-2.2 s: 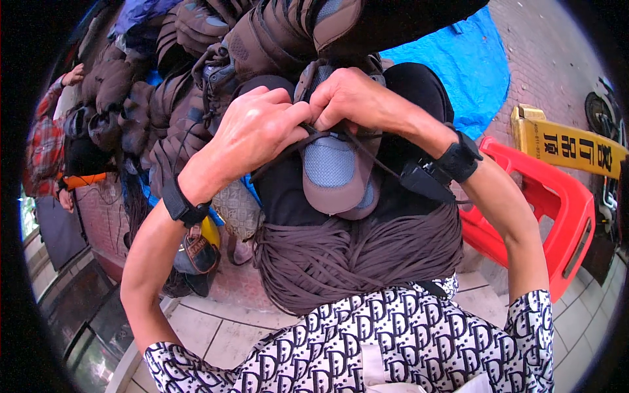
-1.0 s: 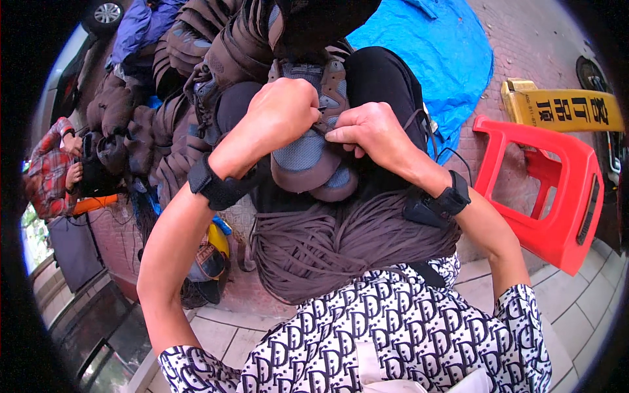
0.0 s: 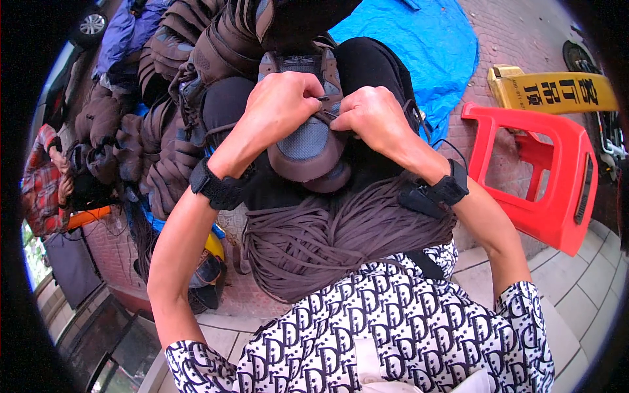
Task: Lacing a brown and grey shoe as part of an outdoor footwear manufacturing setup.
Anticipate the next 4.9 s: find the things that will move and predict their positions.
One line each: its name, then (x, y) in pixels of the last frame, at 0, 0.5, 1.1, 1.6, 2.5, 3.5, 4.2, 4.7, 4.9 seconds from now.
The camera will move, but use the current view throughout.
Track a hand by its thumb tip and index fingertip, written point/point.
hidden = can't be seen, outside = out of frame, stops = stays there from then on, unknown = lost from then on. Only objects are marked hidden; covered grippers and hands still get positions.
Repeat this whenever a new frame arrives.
brown and grey shoe upper: (305, 120) (304, 120) (298, 119) (300, 118) (296, 122) (298, 116) (293, 111) (290, 118) (294, 119)
dark brown shoelace: (323, 114) (322, 112) (317, 112) (315, 106) (304, 114) (308, 111) (302, 101) (288, 99) (298, 113)
left hand: (313, 101)/(312, 93) (313, 101)/(312, 92) (309, 103)/(312, 95) (307, 99)/(314, 91) (297, 105)/(298, 99) (291, 104)/(299, 97) (287, 91)/(291, 87) (274, 86)/(284, 75) (286, 86)/(293, 75)
right hand: (333, 126)/(343, 120) (329, 124)/(340, 115) (323, 124)/(328, 117) (328, 115)/(329, 93) (311, 117)/(313, 102) (329, 111)/(330, 103) (323, 108)/(323, 94) (292, 99)/(294, 91) (291, 100)/(294, 93)

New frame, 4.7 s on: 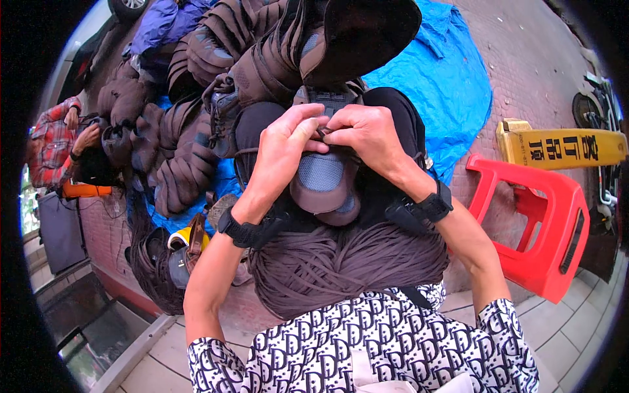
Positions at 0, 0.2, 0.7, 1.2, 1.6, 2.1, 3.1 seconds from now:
dark brown shoelace: (323, 135) (330, 149) (332, 144) (349, 148) (344, 153) (322, 133) (336, 144)
left hand: (314, 120)/(323, 111) (324, 123)/(331, 113) (323, 131)/(327, 115) (335, 138)/(339, 137) (330, 115)/(343, 122) (307, 101)/(321, 97) (328, 122)/(333, 133)
right hand: (328, 136)/(330, 128) (327, 136)/(329, 130) (333, 130)/(334, 126) (336, 122)/(339, 117) (336, 106)/(340, 105) (310, 112)/(310, 107) (319, 106)/(307, 94)

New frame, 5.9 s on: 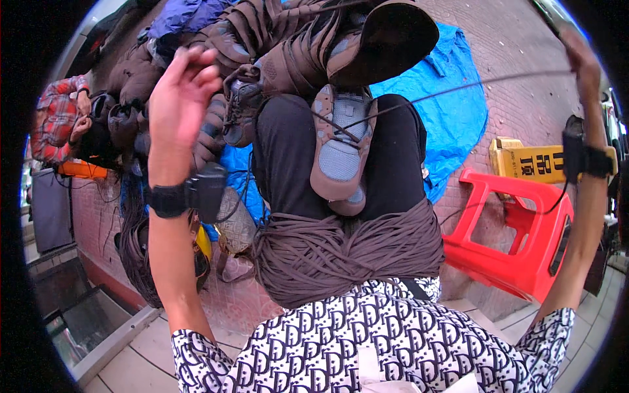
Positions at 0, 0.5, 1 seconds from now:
left hand: (178, 55)/(197, 52) (306, 128)/(318, 111) (301, 125)/(306, 120)

